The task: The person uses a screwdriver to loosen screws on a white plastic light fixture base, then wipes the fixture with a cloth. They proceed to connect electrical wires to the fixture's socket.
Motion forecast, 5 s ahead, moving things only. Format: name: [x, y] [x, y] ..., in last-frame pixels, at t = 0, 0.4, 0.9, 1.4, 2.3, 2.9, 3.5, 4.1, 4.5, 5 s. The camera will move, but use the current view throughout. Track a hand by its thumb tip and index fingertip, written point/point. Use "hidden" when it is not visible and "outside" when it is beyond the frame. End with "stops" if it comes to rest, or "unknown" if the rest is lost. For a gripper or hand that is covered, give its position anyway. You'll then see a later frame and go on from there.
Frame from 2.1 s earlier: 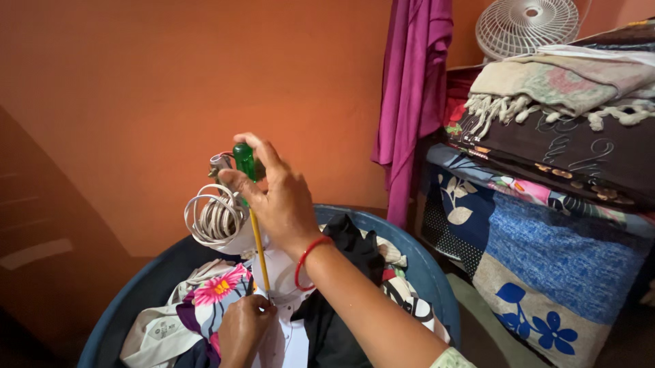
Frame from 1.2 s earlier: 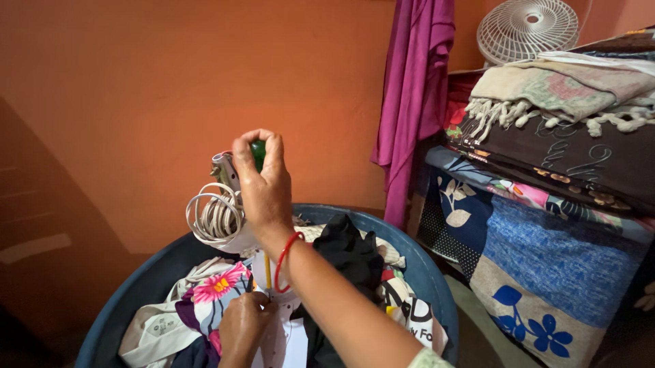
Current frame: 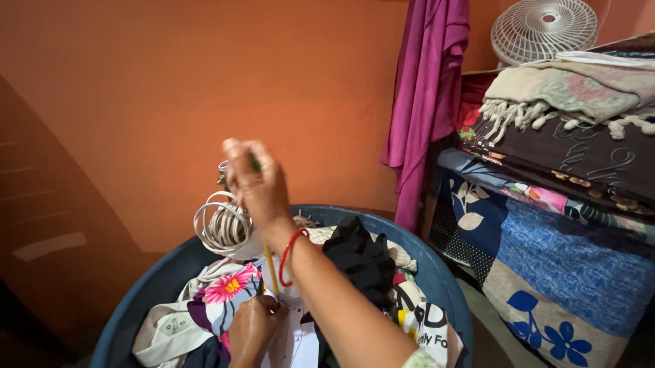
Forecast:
green-handled screwdriver with yellow shaft: [268, 251] [291, 222] [297, 229] [306, 227] [312, 229] [316, 226] [340, 216] [378, 213] stops
left hand: [284, 309]/[277, 310] [278, 313]/[277, 308] [274, 319]/[275, 313] [274, 318]/[274, 311] [275, 317]/[273, 313] [276, 316]/[274, 313] [275, 315]/[277, 311] [271, 311]/[269, 307] [276, 311]/[270, 308] [271, 309]/[268, 315]
right hand: [231, 142]/[230, 162] [285, 156]/[289, 149] [292, 175]/[308, 150] [312, 171]/[321, 146] [317, 174]/[333, 156] [328, 174]/[334, 148] [365, 165]/[378, 135] [410, 164]/[427, 141] [404, 165]/[420, 142] [403, 166]/[418, 143]

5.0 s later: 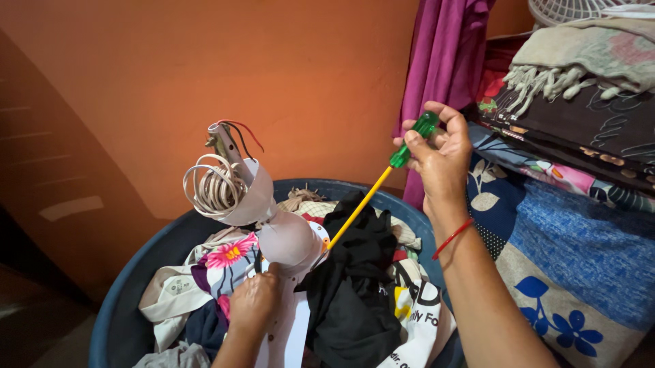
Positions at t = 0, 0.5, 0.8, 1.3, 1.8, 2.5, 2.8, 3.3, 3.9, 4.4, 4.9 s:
green-handled screwdriver with yellow shaft: [377, 185] [379, 185] [377, 185] [377, 186] [379, 186] [377, 187] [378, 187] [376, 191] [387, 193] [418, 195] [401, 238]
left hand: [272, 276]/[270, 282] [270, 286]/[270, 281] [274, 279]/[269, 279] [271, 285]/[270, 277] [270, 289]/[270, 280] [271, 289]/[269, 277] [270, 285]/[268, 278] [273, 283]/[268, 277] [266, 265]/[260, 277] [258, 263]/[265, 284] [260, 289]/[247, 293]
right hand: [409, 133]/[427, 108] [411, 134]/[429, 108] [410, 133]/[427, 109] [410, 134]/[427, 109] [413, 135]/[431, 111] [411, 135]/[430, 112] [412, 136]/[429, 114] [409, 140]/[427, 117] [433, 141]/[454, 126] [479, 171]/[506, 163] [431, 236]/[428, 226]

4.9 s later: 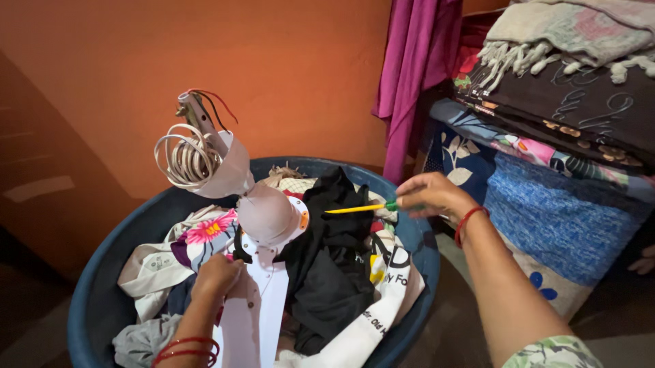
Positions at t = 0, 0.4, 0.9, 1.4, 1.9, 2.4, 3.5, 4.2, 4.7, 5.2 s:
green-handled screwdriver with yellow shaft: [375, 206] [374, 239] stops
white fan blade: [253, 317] [250, 324] [250, 319] [265, 282] [308, 228] [471, 211] outside outside outside outside
left hand: [241, 262]/[228, 266] [236, 269]/[231, 283] [238, 260]/[233, 274] [251, 213]/[250, 229] [269, 177]/[269, 198] [422, 151]/[425, 169] [599, 325]/[602, 338] outside outside outside
right hand: [402, 204]/[400, 195] [403, 251]/[395, 250] [391, 238]/[386, 238] [323, 224]/[322, 220] [323, 181]/[317, 180] [490, 168]/[477, 162] outside outside outside outside

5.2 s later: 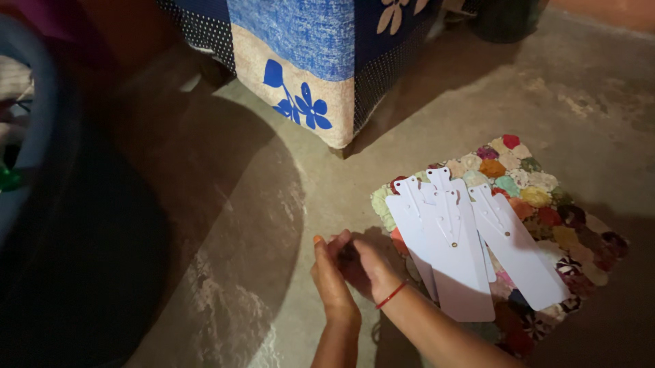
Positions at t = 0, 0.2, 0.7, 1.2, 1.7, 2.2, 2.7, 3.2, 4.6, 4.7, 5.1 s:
handful of small metal screws: [346, 254] [349, 257] [351, 249] [353, 241] [358, 245] [358, 245] [358, 245] [358, 245] hidden hidden hidden
left hand: [317, 239]/[348, 235] [319, 244]/[340, 232] [330, 275]/[328, 262] [325, 280]/[325, 269] [324, 281]/[325, 272] [322, 279]/[323, 272] [315, 272]/[315, 261] [261, 239]/[274, 231] outside outside unknown
right hand: [348, 239]/[344, 241] [348, 240]/[344, 241] [351, 246]/[340, 238] [366, 245]/[346, 235] [374, 237]/[342, 239] [373, 239]/[345, 240] [363, 232]/[342, 228] [359, 221]/[341, 228] outside unknown

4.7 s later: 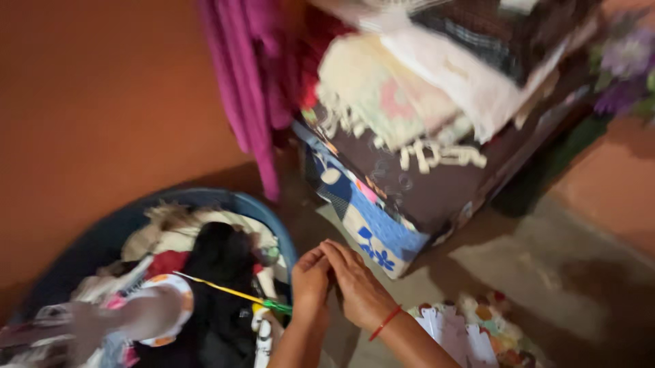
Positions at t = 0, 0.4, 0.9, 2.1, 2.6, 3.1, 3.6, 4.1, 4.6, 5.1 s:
left hand: [329, 255]/[336, 249] [212, 245]/[237, 234] unknown
right hand: [349, 286]/[325, 244] [262, 296]/[202, 224] unknown

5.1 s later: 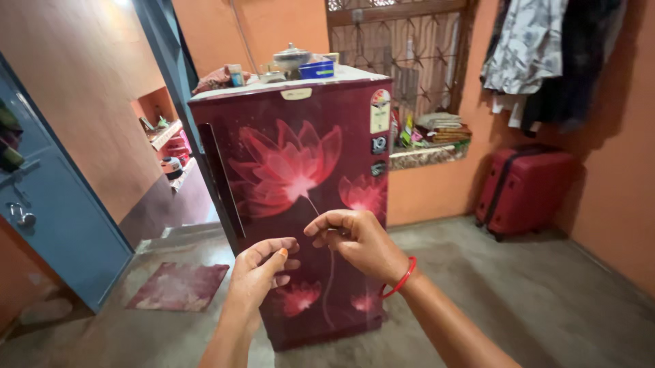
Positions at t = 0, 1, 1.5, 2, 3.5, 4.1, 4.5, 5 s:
pink plaid cloth: [217, 80] [217, 80] [269, 122] [261, 123] [330, 187] [505, 286] outside outside
left hand: [283, 251]/[293, 244] [250, 154]/[251, 148] [282, 145]/[249, 123] [248, 135]/[237, 130] [327, 197]/[329, 191] [479, 264]/[491, 265] [599, 327]/[601, 357] outside
right hand: [329, 236]/[310, 233] [294, 149]/[285, 150] [292, 144]/[283, 139] [294, 144]/[284, 139] [351, 215]/[371, 156] [540, 323]/[518, 288] outside outside

